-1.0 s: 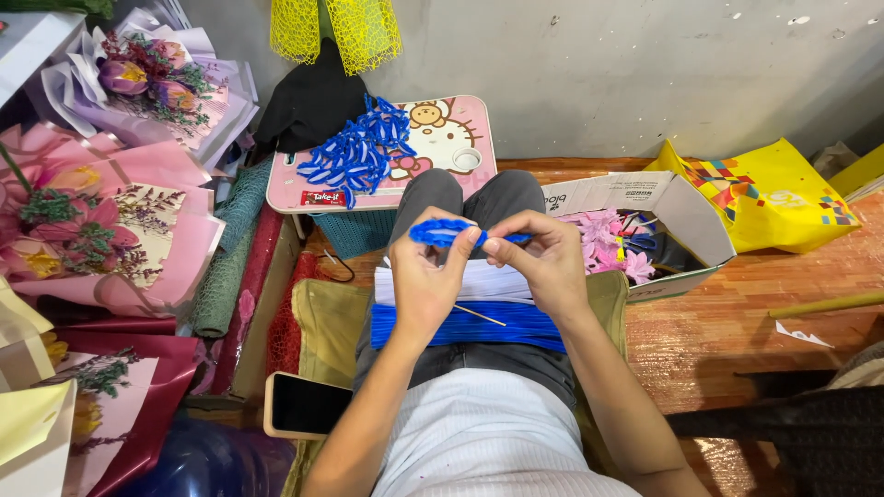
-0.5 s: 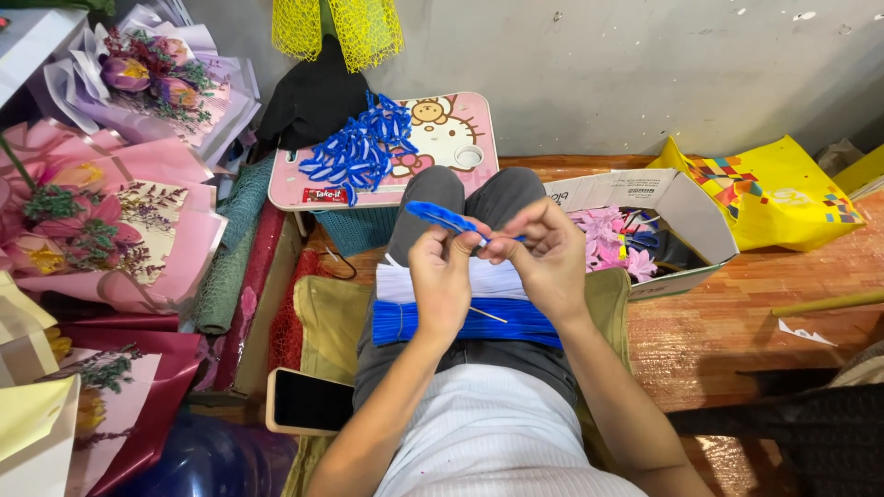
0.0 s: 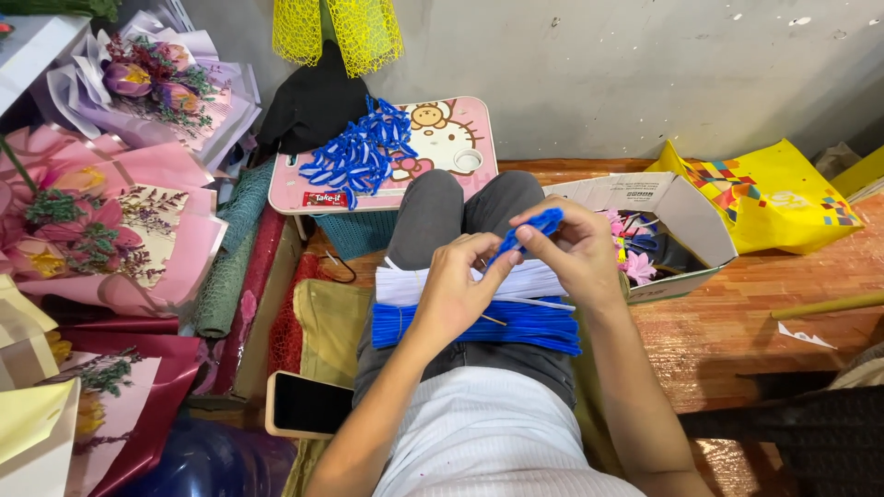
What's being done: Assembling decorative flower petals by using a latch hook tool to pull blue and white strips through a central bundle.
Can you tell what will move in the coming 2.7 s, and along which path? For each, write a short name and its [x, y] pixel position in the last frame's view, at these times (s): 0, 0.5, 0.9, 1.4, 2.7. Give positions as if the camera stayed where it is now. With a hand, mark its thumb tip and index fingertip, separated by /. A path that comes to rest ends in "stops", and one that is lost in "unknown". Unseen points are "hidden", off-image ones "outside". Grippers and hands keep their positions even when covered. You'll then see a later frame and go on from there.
left hand: [521, 256]/[508, 262] [500, 236]/[507, 248] [501, 240]/[503, 255] [509, 241]/[506, 255] [499, 240]/[500, 240]
right hand: [520, 228]/[516, 219] [504, 232]/[505, 199] [506, 231]/[494, 217] [532, 213]/[504, 213] [531, 214]/[509, 203]

